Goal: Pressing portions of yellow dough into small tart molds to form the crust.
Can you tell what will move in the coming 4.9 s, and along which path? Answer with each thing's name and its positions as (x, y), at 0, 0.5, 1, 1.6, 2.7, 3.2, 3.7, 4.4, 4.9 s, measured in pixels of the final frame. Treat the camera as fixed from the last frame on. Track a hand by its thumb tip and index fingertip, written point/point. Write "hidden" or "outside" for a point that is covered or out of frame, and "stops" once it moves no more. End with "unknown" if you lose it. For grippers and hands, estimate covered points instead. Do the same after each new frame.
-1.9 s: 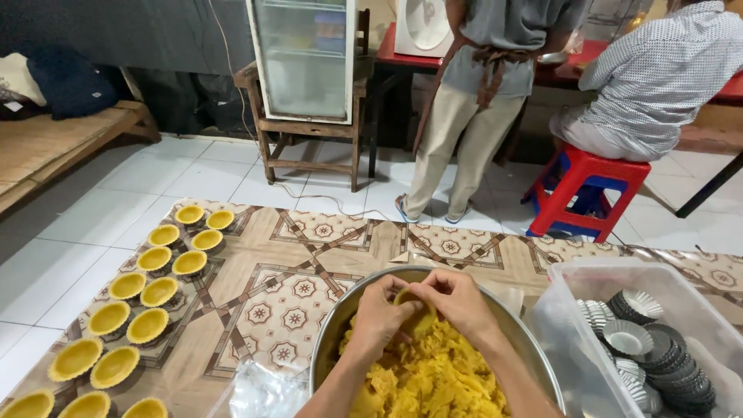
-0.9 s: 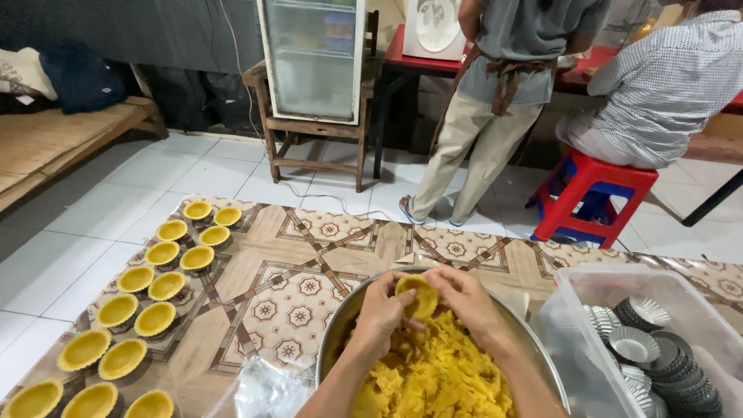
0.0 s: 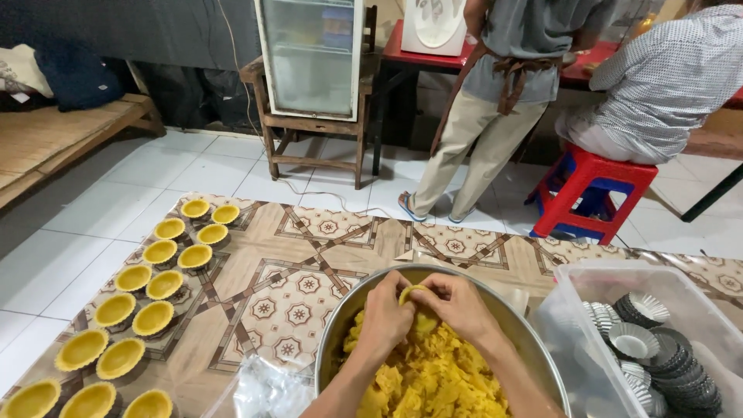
dough-lined tart mold: (418, 305) (413, 300) (413, 300) (412, 299) (416, 298) (412, 295) (407, 291) stops
left hand: (407, 300)/(409, 297) (407, 291)/(409, 291) (401, 288)/(407, 289) (400, 290)/(409, 290) (409, 292)/(416, 286) (404, 285)/(411, 281) (389, 258)/(396, 288) (397, 261)/(400, 294) (391, 259)/(407, 281)
right hand: (412, 291)/(413, 302) (415, 289)/(412, 301) (413, 290)/(405, 299) (410, 287)/(406, 298) (413, 287)/(412, 294) (412, 281)/(411, 292) (412, 272)/(414, 291) (411, 278)/(418, 301) (431, 272)/(423, 296)

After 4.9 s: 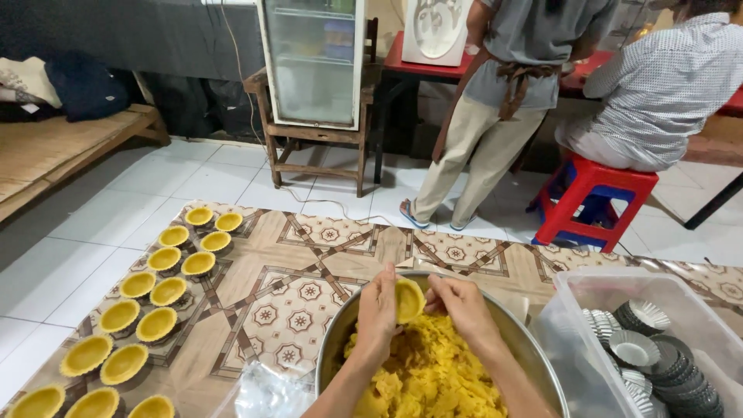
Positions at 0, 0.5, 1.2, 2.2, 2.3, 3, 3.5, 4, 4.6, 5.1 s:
left hand: (391, 267)/(407, 288) (383, 259)/(403, 284) (410, 280)/(417, 285) (409, 296)/(411, 293) (404, 294)/(408, 294) (411, 296)/(415, 292) (402, 298)/(409, 296) stops
right hand: (430, 279)/(423, 303) (414, 298)/(408, 292) (421, 287)/(412, 287) (412, 294)/(412, 304) (412, 294)/(414, 306) (410, 294)/(407, 298) (412, 293)/(409, 306) stops

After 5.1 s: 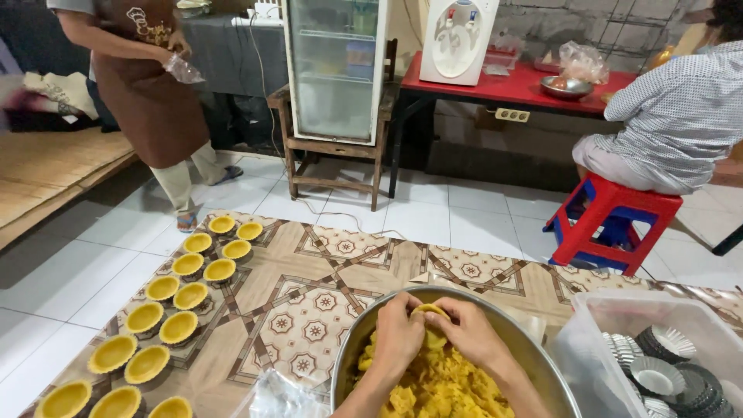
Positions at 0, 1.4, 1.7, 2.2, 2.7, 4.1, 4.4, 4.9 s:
left hand: (417, 313)/(423, 314) (425, 275)/(382, 224) (318, 272)/(138, 213) (438, 309)/(431, 290) (431, 309)/(431, 305) (428, 300)/(429, 302) (435, 309)/(436, 306) (439, 306)/(433, 304)
right hand: (427, 313)/(421, 321) (435, 318)/(445, 331) (433, 319)/(433, 328) (437, 306)/(435, 314) (430, 305)/(424, 310) (431, 302)/(427, 315) (442, 298)/(445, 318) (434, 303)/(438, 319)

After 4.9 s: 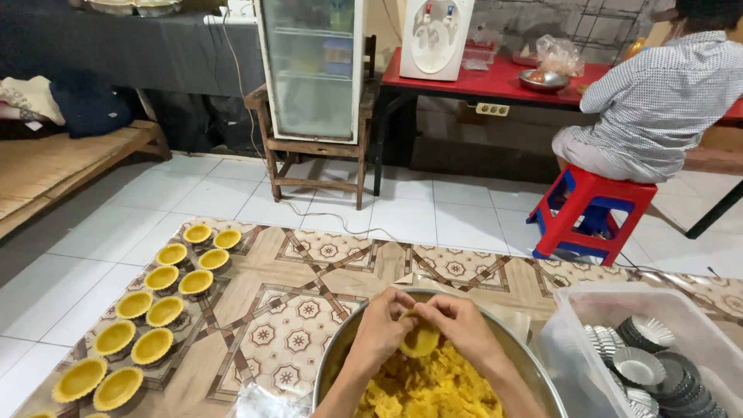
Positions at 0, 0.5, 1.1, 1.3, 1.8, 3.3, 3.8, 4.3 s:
dough-lined tart mold: (418, 333) (412, 324) (408, 316) (409, 316) (409, 319) stops
left hand: (420, 312)/(414, 309) (410, 312)/(413, 305) (402, 305)/(408, 298) (401, 307)/(408, 299) (402, 309)/(409, 299) (404, 307)/(409, 300) (404, 310)/(411, 302) (406, 316)/(410, 305)
right hand: (416, 308)/(420, 324) (434, 292)/(427, 323) (436, 294)/(427, 320) (429, 299)/(419, 306) (425, 297)/(412, 287) (410, 310)/(402, 289) stops

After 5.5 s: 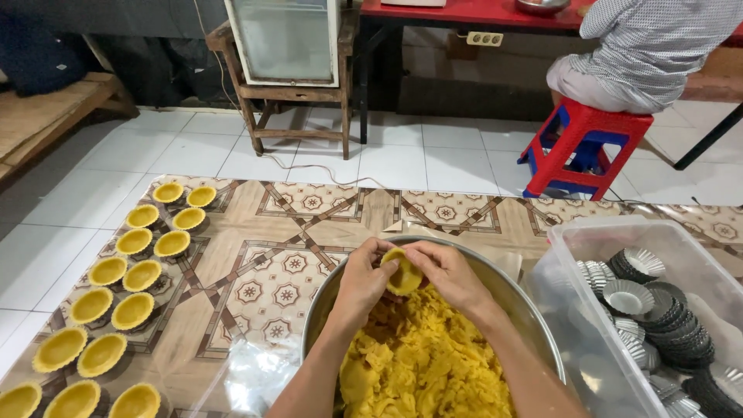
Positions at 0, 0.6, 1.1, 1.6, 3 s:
right hand: (408, 250)/(392, 252) (407, 255)/(396, 261) (406, 259)/(396, 264) (405, 260)/(396, 265) (403, 260)/(396, 272)

